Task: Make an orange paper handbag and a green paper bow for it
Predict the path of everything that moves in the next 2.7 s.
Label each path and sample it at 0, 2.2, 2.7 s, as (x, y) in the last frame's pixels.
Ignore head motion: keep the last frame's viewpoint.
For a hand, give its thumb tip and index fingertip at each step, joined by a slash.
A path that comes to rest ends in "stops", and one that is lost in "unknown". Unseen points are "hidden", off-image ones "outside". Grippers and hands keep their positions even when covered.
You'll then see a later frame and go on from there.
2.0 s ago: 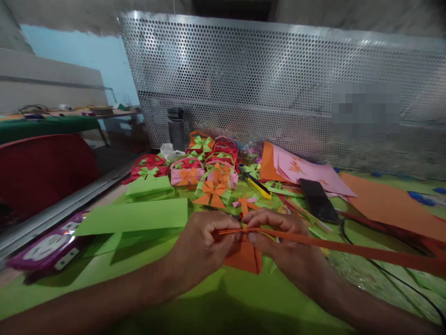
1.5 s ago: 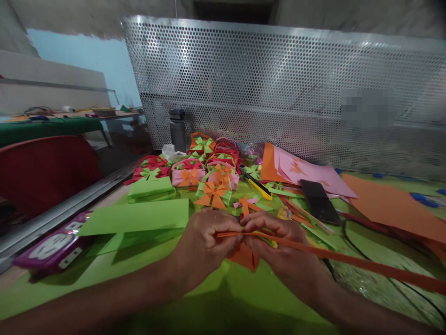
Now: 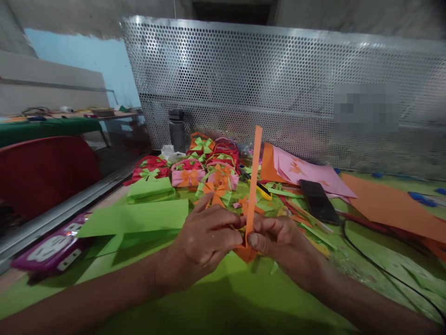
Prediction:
orange folded paper handbag: (245, 250) (227, 218) (227, 225)
orange paper strip: (254, 184) (185, 179) (194, 176)
left hand: (235, 236)/(242, 246) (221, 199)/(220, 197) (223, 200)/(219, 197)
right hand: (245, 239)/(245, 247) (247, 218)/(249, 225) (243, 228)/(243, 237)

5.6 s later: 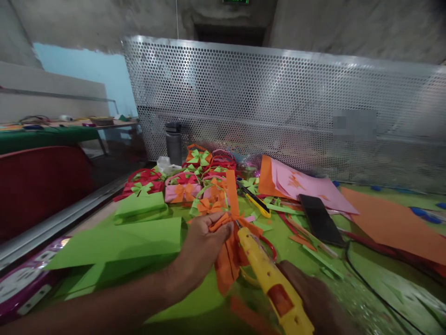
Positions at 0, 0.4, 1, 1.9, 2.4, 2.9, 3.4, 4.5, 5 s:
right hand: (270, 293)/(272, 294) (273, 294)/(275, 289) (272, 298)/(280, 295) (276, 296)/(285, 299) (272, 295)/(285, 302) stops

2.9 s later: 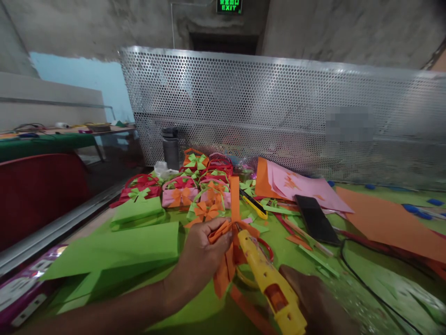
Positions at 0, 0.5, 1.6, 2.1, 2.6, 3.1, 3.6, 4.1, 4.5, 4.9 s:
right hand: (272, 292)/(284, 303) (272, 296)/(283, 303) (269, 299)/(284, 303) (271, 297)/(282, 304) (273, 293)/(286, 303) (272, 292)/(281, 304) (267, 292)/(275, 300) (274, 290)/(283, 301) (270, 291)/(277, 300) (273, 288)/(279, 299)

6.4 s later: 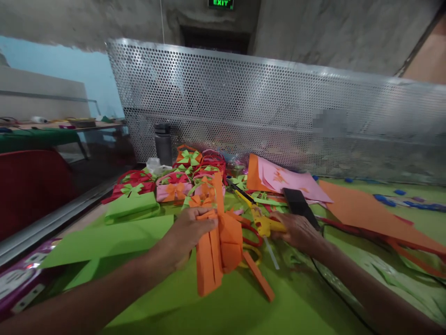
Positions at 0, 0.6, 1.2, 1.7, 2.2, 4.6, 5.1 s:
orange folded paper handbag: (218, 249) (228, 276) (227, 289) (225, 290) (226, 292) (228, 278) (226, 274)
orange paper strip: (219, 193) (237, 211) (238, 233) (237, 236) (238, 241) (236, 227) (234, 226)
yellow hot glue gun: (266, 224) hidden hidden hidden (285, 230) stops
left hand: (223, 220)/(217, 211) (240, 243)/(239, 240) (238, 248)/(234, 241) (240, 250)/(238, 243) (239, 250)/(235, 246) (239, 244)/(237, 240) (233, 239)/(233, 239)
right hand: (276, 234)/(270, 219) (240, 215)/(235, 207) (251, 227)/(237, 227) (248, 236)/(239, 232) (247, 243)/(240, 237) (240, 235)/(248, 243) (239, 236)/(236, 233)

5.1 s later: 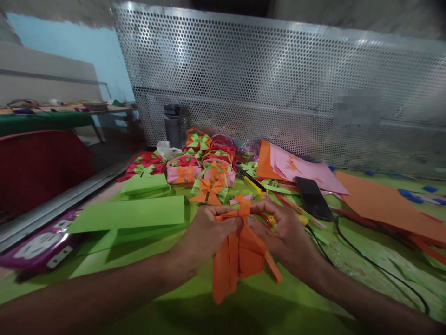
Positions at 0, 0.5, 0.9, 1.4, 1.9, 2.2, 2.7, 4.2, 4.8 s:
orange folded paper handbag: (236, 253) (236, 254) (236, 253) (237, 255) (244, 237) (243, 239) (244, 216) (234, 227) (241, 249)
orange paper strip: (245, 208) (248, 213) (248, 213) (248, 214) (255, 205) (251, 207) hidden hidden hidden
left hand: (244, 220)/(243, 221) (244, 225)/(247, 227) (243, 225)/(247, 229) (244, 226)/(248, 229) (246, 224)/(246, 215) (244, 224)/(240, 227) (235, 203)/(231, 195) (220, 211)/(218, 202) (233, 225)/(227, 221)
right hand: (249, 219)/(246, 215) (251, 225)/(249, 226) (250, 222)/(250, 228) (252, 224)/(248, 230) (260, 214)/(258, 218) (258, 215)/(260, 221) (271, 193)/(263, 187) (251, 215)/(258, 223) (243, 222)/(245, 231)

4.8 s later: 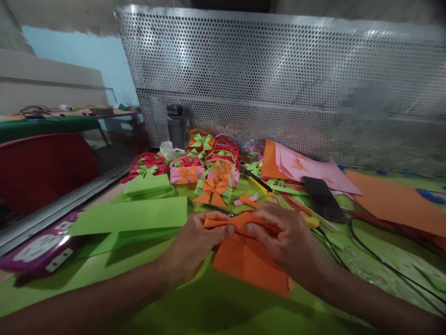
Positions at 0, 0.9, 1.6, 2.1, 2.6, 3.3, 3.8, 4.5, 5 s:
orange folded paper handbag: (249, 253) (243, 260) (240, 258) (238, 258) (237, 259) (235, 258) (242, 246) (255, 246) (254, 245)
left hand: (239, 228)/(233, 223) (237, 229)/(234, 227) (236, 229)/(239, 225) (236, 228)/(235, 226) (236, 228)/(236, 225) (238, 227)/(238, 223) (232, 213)/(233, 218) (239, 230)/(234, 232) (238, 230)/(236, 237)
right hand: (250, 224)/(252, 233) (257, 240)/(238, 230) (256, 247)/(237, 229) (248, 248)/(235, 232) (248, 247)/(233, 233) (250, 252)/(235, 232) (259, 236)/(244, 205) (269, 229)/(254, 225) (277, 228)/(257, 216)

